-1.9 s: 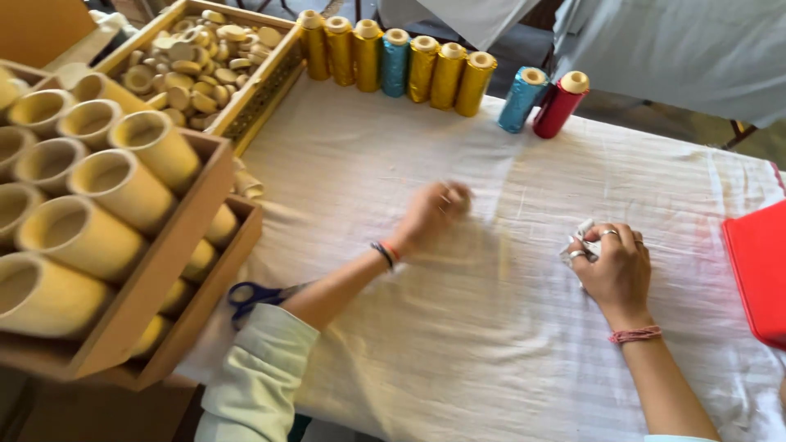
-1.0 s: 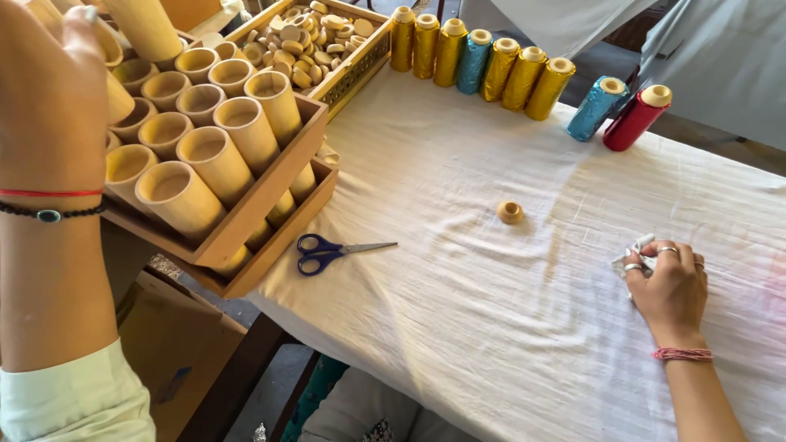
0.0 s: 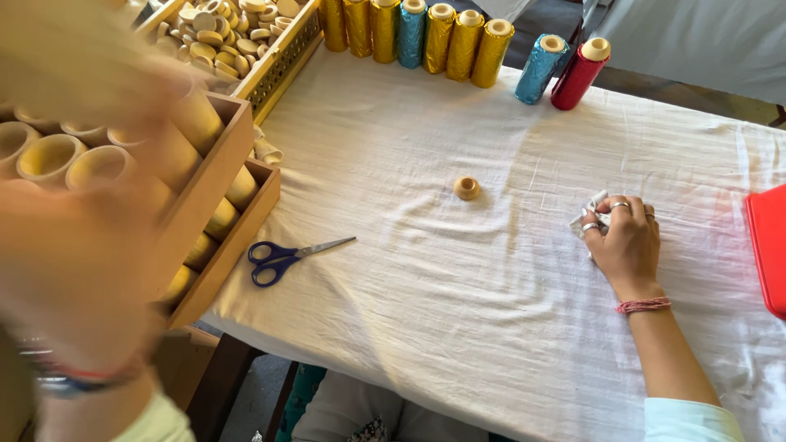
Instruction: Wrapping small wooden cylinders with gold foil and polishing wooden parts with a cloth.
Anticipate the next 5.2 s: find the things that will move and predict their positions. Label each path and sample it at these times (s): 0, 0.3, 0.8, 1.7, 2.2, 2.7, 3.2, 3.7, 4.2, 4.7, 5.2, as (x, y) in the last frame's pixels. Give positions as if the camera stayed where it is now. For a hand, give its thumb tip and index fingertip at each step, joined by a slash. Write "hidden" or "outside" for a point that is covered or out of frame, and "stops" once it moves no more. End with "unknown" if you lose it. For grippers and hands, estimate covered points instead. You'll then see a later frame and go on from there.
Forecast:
small round wooden cap: (465, 188) (465, 188) hidden hidden (492, 217) (494, 212) (494, 219) (495, 226) (507, 230) (505, 233) (498, 222)
white polishing cloth: (589, 215) (595, 214) (593, 218) (493, 197) (498, 212) (503, 221) (503, 220) (504, 229) (528, 249) (514, 239) (501, 231)
right hand: (589, 216)/(601, 213) (593, 216)/(605, 213) (602, 220)/(604, 211) (493, 240)/(489, 201) (509, 232)/(509, 199) (507, 240)/(504, 213) (525, 241)/(509, 220) (520, 251)/(510, 234) (544, 248)/(527, 249) (520, 236)/(516, 218) (511, 246)/(509, 223)

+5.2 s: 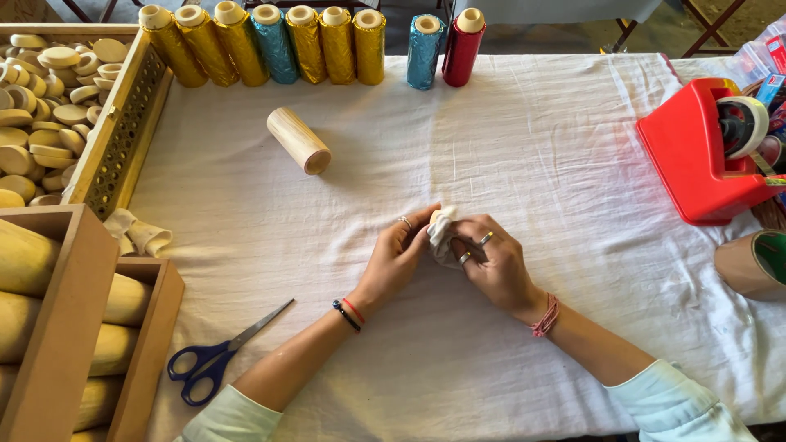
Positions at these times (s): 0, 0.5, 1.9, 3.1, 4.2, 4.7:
small round wooden cap: (436, 219) (440, 224) (450, 232) (443, 227) (446, 227) (437, 218)
white polishing cloth: (445, 235) (450, 245) (462, 241) (464, 245) (456, 209) (449, 208)
left hand: (427, 228)/(437, 206) (434, 233)/(440, 218) (445, 245)/(448, 222) (445, 246)/(443, 212) (440, 241)/(437, 203) (436, 240)/(431, 203)
right hand: (459, 245)/(450, 225) (457, 256)/(454, 238) (470, 242)/(462, 224) (469, 238)/(456, 229) (461, 250)/(449, 219) (447, 259)/(444, 221)

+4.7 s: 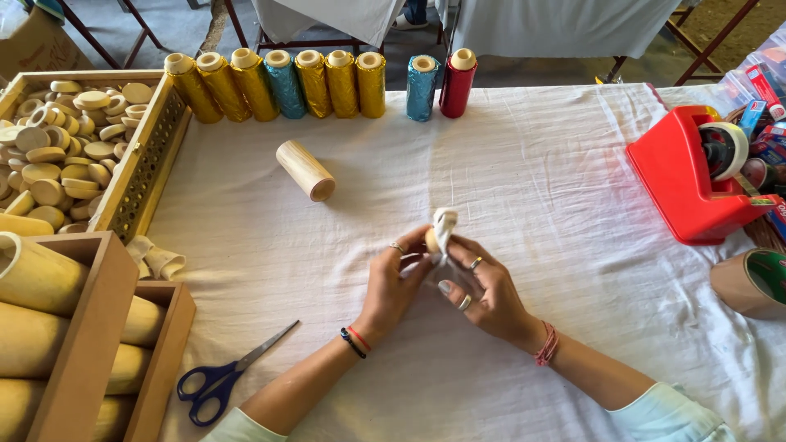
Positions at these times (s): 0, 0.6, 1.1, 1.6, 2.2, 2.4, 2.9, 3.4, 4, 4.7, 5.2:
small round wooden cap: (434, 241) (432, 243) (434, 245) (436, 248) (437, 244) (436, 243) (444, 259) (435, 243) (438, 246) hidden hidden
white polishing cloth: (443, 231) (440, 234) (427, 243) (447, 249) (448, 271) (446, 261) (459, 269) (443, 261) (445, 245) (453, 259) (444, 258)
left hand: (433, 261)/(428, 226) (424, 253)/(429, 231) (421, 249)/(435, 233) (432, 257)/(431, 242) (433, 257)/(432, 234) (430, 256)/(433, 232) (442, 275)/(443, 243) (430, 252)/(437, 244) (433, 257)/(437, 235) (439, 266)/(442, 238) (439, 265)/(443, 247)
right hand: (443, 279)/(439, 243) (441, 284)/(435, 238) (463, 279)/(435, 241) (450, 270)/(457, 249) (457, 265)/(447, 247) (462, 269)/(450, 248) (470, 263)/(455, 259) (458, 275)/(451, 255) (466, 256)/(453, 232) (463, 268)/(462, 249) (455, 267)/(449, 243)

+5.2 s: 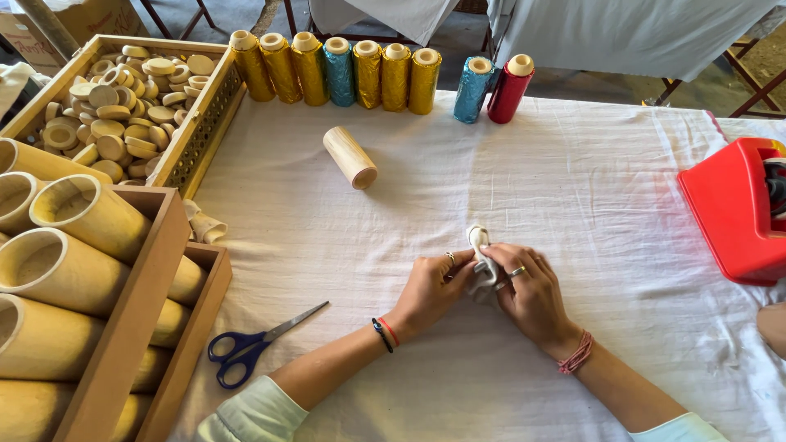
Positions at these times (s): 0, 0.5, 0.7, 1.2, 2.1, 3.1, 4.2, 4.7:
small round wooden cap: hidden hidden (482, 257) (482, 256) (482, 255) hidden (472, 252) (466, 253)
left hand: (476, 267)/(481, 250) (478, 273)/(483, 250) (478, 270)/(483, 247) (476, 272)/(480, 250) (478, 270)/(482, 250) (477, 272)/(480, 254) (462, 261)/(467, 243) (471, 272)/(469, 235)

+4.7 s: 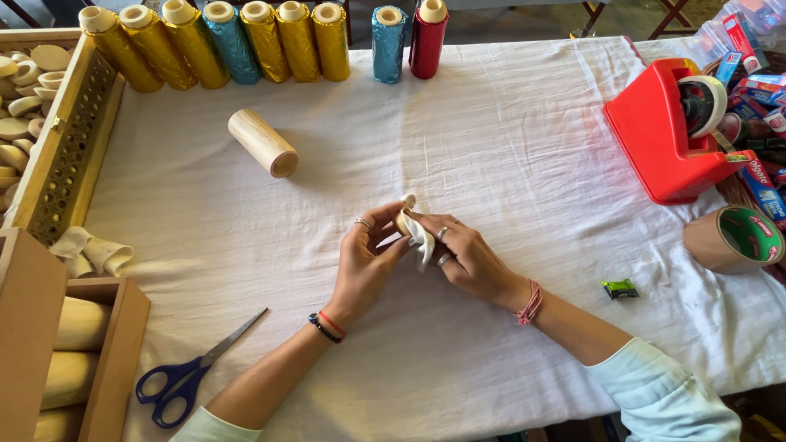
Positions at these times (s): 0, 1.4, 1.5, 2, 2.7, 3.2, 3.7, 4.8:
small round wooden cap: (403, 223) (407, 221) (406, 225) (401, 221) (419, 230) (422, 240) (393, 210) (417, 227)
white polishing cloth: (419, 235) (416, 227) (415, 231) (416, 239) (430, 228) (442, 243) (432, 195) (434, 222)
left hand: (410, 242)/(403, 204) (413, 245)/(409, 211) (411, 243)/(406, 210) (405, 236)/(398, 205) (418, 247)/(408, 215) (423, 258)/(426, 218) (403, 229)/(395, 199) (411, 235)/(417, 223)
right hand: (438, 245)/(411, 210) (427, 255)/(410, 223) (429, 250)/(412, 219) (428, 250)/(417, 226) (442, 235)/(439, 222) (437, 235)/(435, 224) (446, 223)/(441, 207) (441, 245)/(431, 232)

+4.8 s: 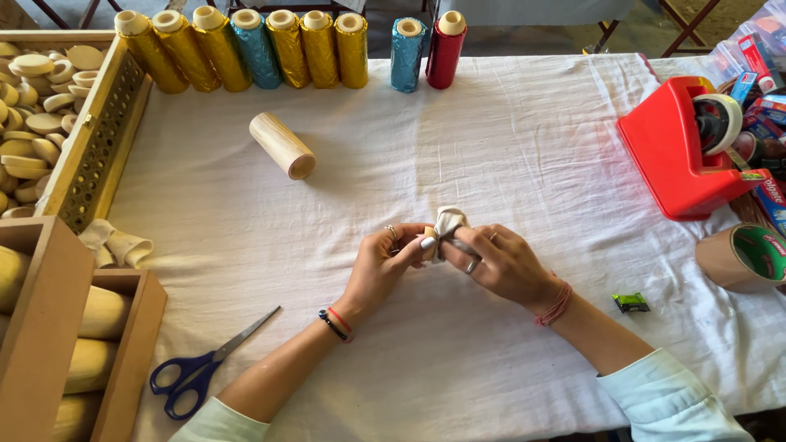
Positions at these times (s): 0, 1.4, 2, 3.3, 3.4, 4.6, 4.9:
small round wooden cap: (430, 233) (425, 232) (426, 234) (408, 221) (420, 220) (428, 225) (428, 224)
white polishing cloth: (447, 228) (632, 184) (429, 222) (442, 238) (434, 238) (439, 251) (435, 253)
left hand: (423, 240)/(430, 230) (429, 240)/(427, 222) (429, 246)/(424, 222) (412, 229)/(410, 207) (413, 229)/(415, 214) (426, 246)/(429, 217) (422, 244)/(428, 219)
right hand: (453, 251)/(443, 238) (654, 165)/(647, 161) (449, 238)/(438, 221) (468, 227)/(444, 207) (456, 245)/(439, 215) (452, 251)/(447, 241) (452, 254)/(448, 239)

